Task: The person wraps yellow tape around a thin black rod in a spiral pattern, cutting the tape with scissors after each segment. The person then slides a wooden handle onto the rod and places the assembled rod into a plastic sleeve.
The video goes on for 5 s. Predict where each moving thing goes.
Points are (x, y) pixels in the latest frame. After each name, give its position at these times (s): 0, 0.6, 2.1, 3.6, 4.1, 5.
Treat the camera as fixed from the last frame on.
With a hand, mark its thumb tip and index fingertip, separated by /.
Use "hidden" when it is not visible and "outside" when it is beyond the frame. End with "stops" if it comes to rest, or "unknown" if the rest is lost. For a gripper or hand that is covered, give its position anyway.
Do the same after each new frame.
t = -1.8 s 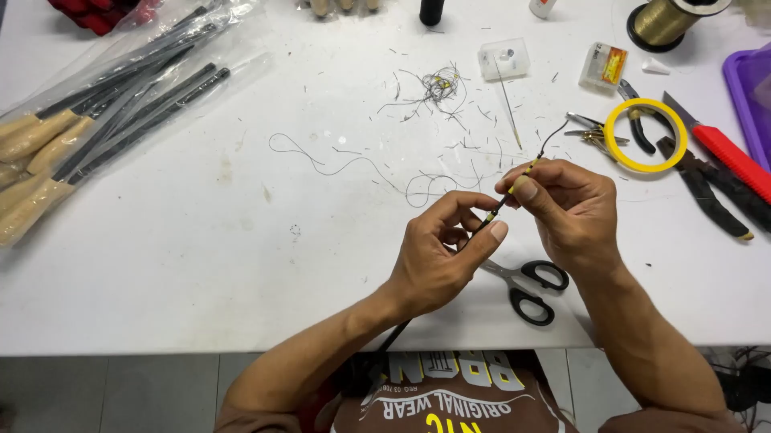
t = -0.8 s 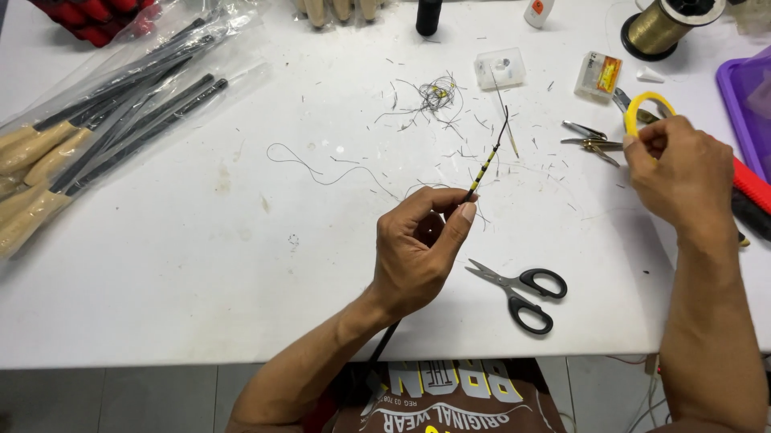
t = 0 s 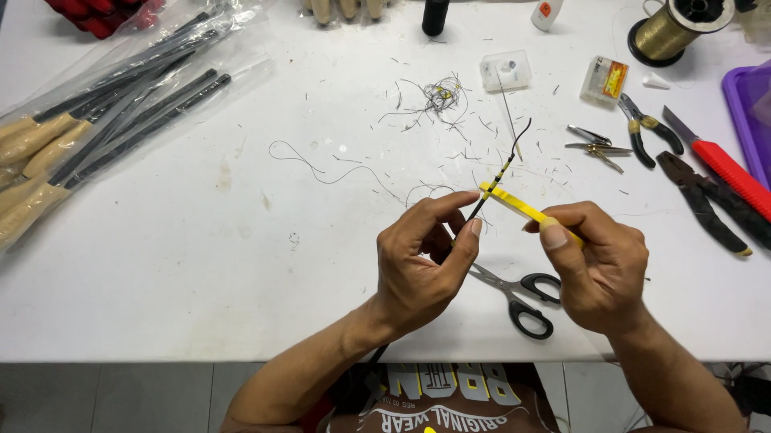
thin black rod with yellow bands: (455, 237) (462, 240) (464, 242) (466, 246) (457, 251) (451, 256)
yellow tape roll: (536, 216) (535, 224) (525, 218) (519, 211) (511, 223) (470, 238)
left hand: (477, 223)/(476, 197) (474, 226)/(483, 194) (476, 226)/(487, 197) (478, 230)/(492, 214) (481, 217)/(487, 237) (488, 237)/(482, 234)
right hand: (552, 227)/(533, 228) (546, 234)/(527, 230) (539, 231)/(521, 228) (539, 213)/(515, 237) (522, 238)/(495, 235) (537, 325)/(520, 280)

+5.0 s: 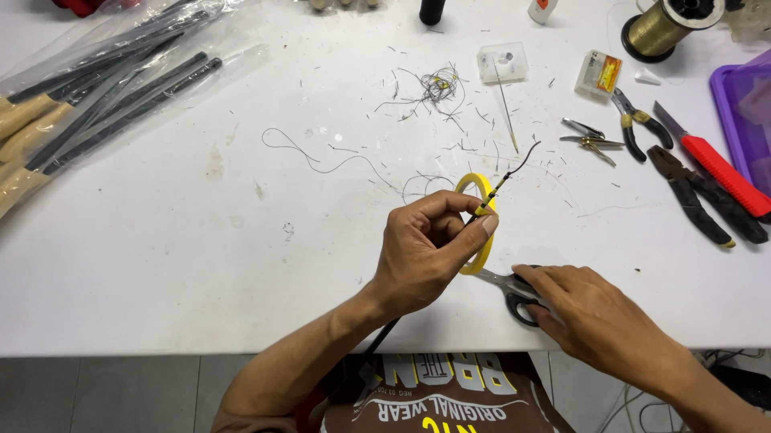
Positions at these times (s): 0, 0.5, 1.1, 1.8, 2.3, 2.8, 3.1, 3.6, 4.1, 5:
thin black rod with yellow bands: (453, 243) (449, 241) (457, 245) (462, 244) (452, 239) (453, 240) (451, 240) (463, 237) (470, 237) (485, 239)
yellow tape roll: (475, 224) (533, 219) (502, 232) (504, 229) (492, 215) (504, 230) (564, 143) (639, 144) stops
black-handled scissors: (511, 285) (653, 238) (606, 202) (621, 185) (539, 278) (520, 280) stops
left hand: (490, 223)/(484, 221) (485, 221)/(483, 214) (494, 225)/(495, 217) (498, 224)/(497, 220) (489, 215)/(487, 210) (489, 219)/(485, 214) (477, 227)/(471, 171) (486, 222)/(475, 169) (487, 221)/(481, 171) (491, 220)/(501, 229)
right hand: (532, 314)/(517, 270) (677, 274)/(652, 209) (649, 223)/(595, 158) (665, 224)/(602, 152) (551, 301)/(533, 262) (524, 246)/(490, 232) (582, 188)/(574, 176) (576, 165)/(566, 159) (518, 199)/(485, 193) (544, 169)/(546, 188)

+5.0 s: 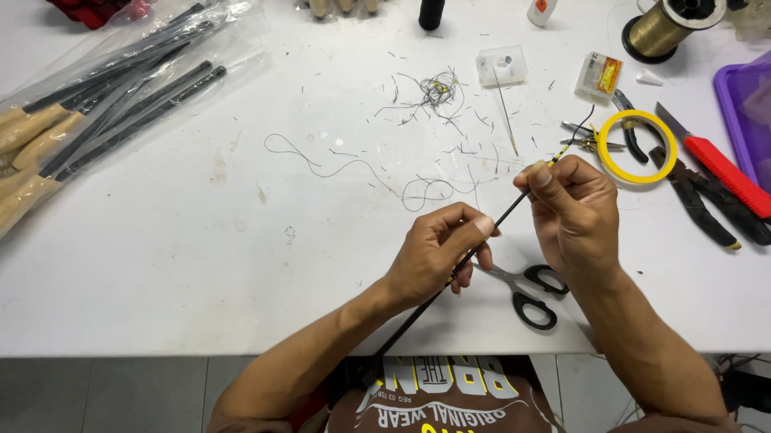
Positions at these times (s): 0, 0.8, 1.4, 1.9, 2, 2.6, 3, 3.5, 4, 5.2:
thin black rod with yellow bands: (481, 241) (477, 246) (470, 256) (472, 257) (472, 257) (473, 260) stops
left hand: (486, 221)/(497, 230) (480, 237)/(496, 239) (482, 243)/(497, 234) (484, 242)/(498, 235) (484, 243)/(500, 237) (488, 247)/(499, 248) (491, 248)/(499, 243) (493, 252)/(502, 247) (495, 253)/(502, 245) (492, 250)/(500, 240)
right hand: (540, 170)/(543, 190) (523, 196)/(495, 200) (513, 215)/(497, 212) (511, 218)/(498, 218) (511, 218)/(498, 218) (513, 227)/(500, 226) (511, 226)/(498, 221) (513, 235)/(506, 230) (515, 234)/(506, 228) (517, 233)/(506, 224)

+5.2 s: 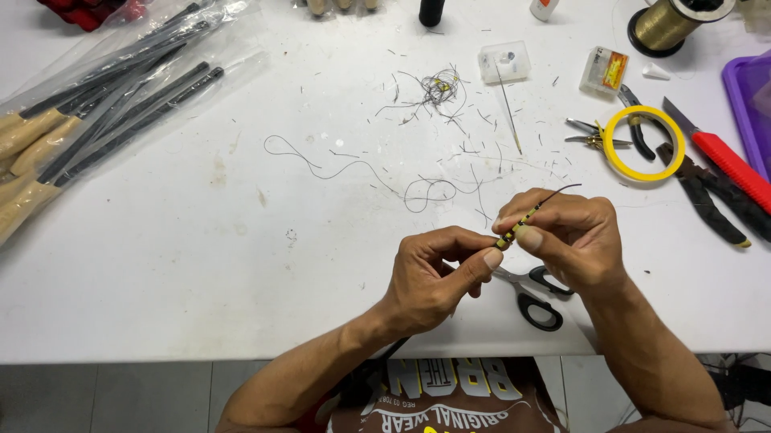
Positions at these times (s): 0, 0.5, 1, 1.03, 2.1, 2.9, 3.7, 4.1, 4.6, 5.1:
thin black rod with yellow bands: (477, 267) (472, 263) (479, 253) (481, 252) (457, 241) (457, 238) (476, 243) (480, 250) (488, 253) (476, 247)
yellow tape roll: (643, 143) (643, 143) (643, 143) (643, 143) (641, 115) (537, 234) (542, 217) (540, 212) (535, 217) (537, 224)
left hand: (496, 254)/(503, 244) (480, 251)/(495, 240) (481, 246)/(488, 228) (488, 250)/(490, 230) (473, 234)/(476, 224) (472, 232)/(472, 198) (483, 248)/(494, 211) (484, 255)/(500, 217) (481, 245)/(503, 250) (490, 253)/(486, 238)
right hand: (521, 236)/(509, 227) (499, 250)/(486, 224) (504, 234)/(500, 219) (505, 232)/(502, 217) (636, 138)/(641, 153) (559, 250)/(553, 253) (539, 230)/(541, 243) (529, 222)/(534, 247) (528, 234)/(544, 261) (536, 242)/(548, 272)

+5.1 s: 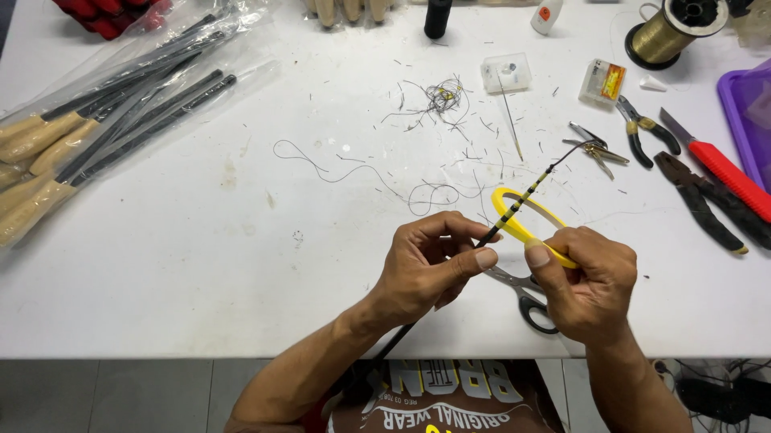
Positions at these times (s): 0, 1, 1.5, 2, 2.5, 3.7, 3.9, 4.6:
thin black rod with yellow bands: (477, 249) (488, 258) (482, 258) (471, 255) (465, 258) (450, 256) (454, 257) (462, 258)
yellow tape roll: (536, 227) (525, 224) (527, 220) (521, 225) (509, 234) (495, 255) (497, 255) (504, 256)
black-handled scissors: (523, 286) (523, 286) (523, 286) (523, 286) (523, 286) (614, 235) (588, 241) (554, 230)
left hand: (490, 255)/(487, 241) (486, 242)/(504, 272) (487, 238)/(507, 261) (493, 235)/(489, 276) (491, 244)/(487, 238) (483, 242)/(477, 240) (484, 245)/(479, 244) (491, 246)/(485, 244)
right hand: (535, 245)/(547, 275) (524, 235)/(519, 259) (527, 233)/(527, 260) (517, 245)/(502, 258) (514, 245)/(489, 245) (645, 272)/(617, 206) (625, 268)/(587, 208) (594, 234)/(551, 206)

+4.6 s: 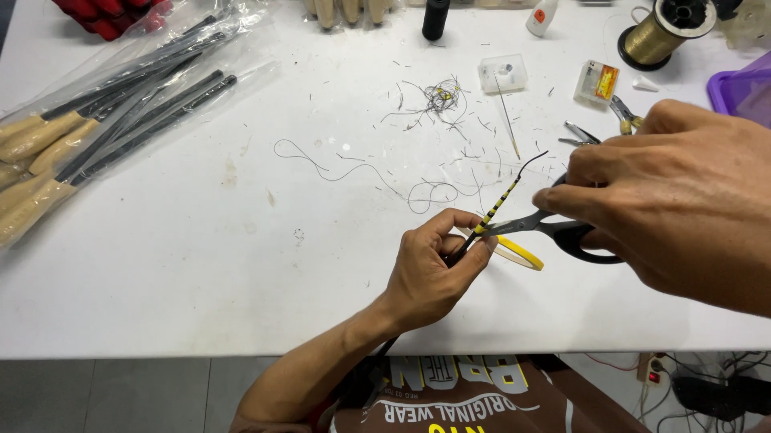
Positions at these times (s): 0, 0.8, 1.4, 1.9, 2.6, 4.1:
thin black rod with yellow bands: (461, 253) (439, 238) (441, 239) (462, 234) (474, 236) (507, 215)
yellow tape roll: (504, 248) (486, 230) (555, 155) (637, 146) stops
black-handled scissors: (552, 224) (516, 281) stops
left hand: (491, 241)/(484, 239) (472, 225)/(467, 227) (459, 235)/(457, 197) (477, 231)/(470, 230) (482, 226)/(494, 238) (471, 265)/(469, 275)
right hand: (590, 228)/(548, 201) (538, 296)/(526, 254) (553, 205)/(552, 185) (567, 172)/(561, 163) (509, 204)/(479, 204) (580, 131)/(567, 133)

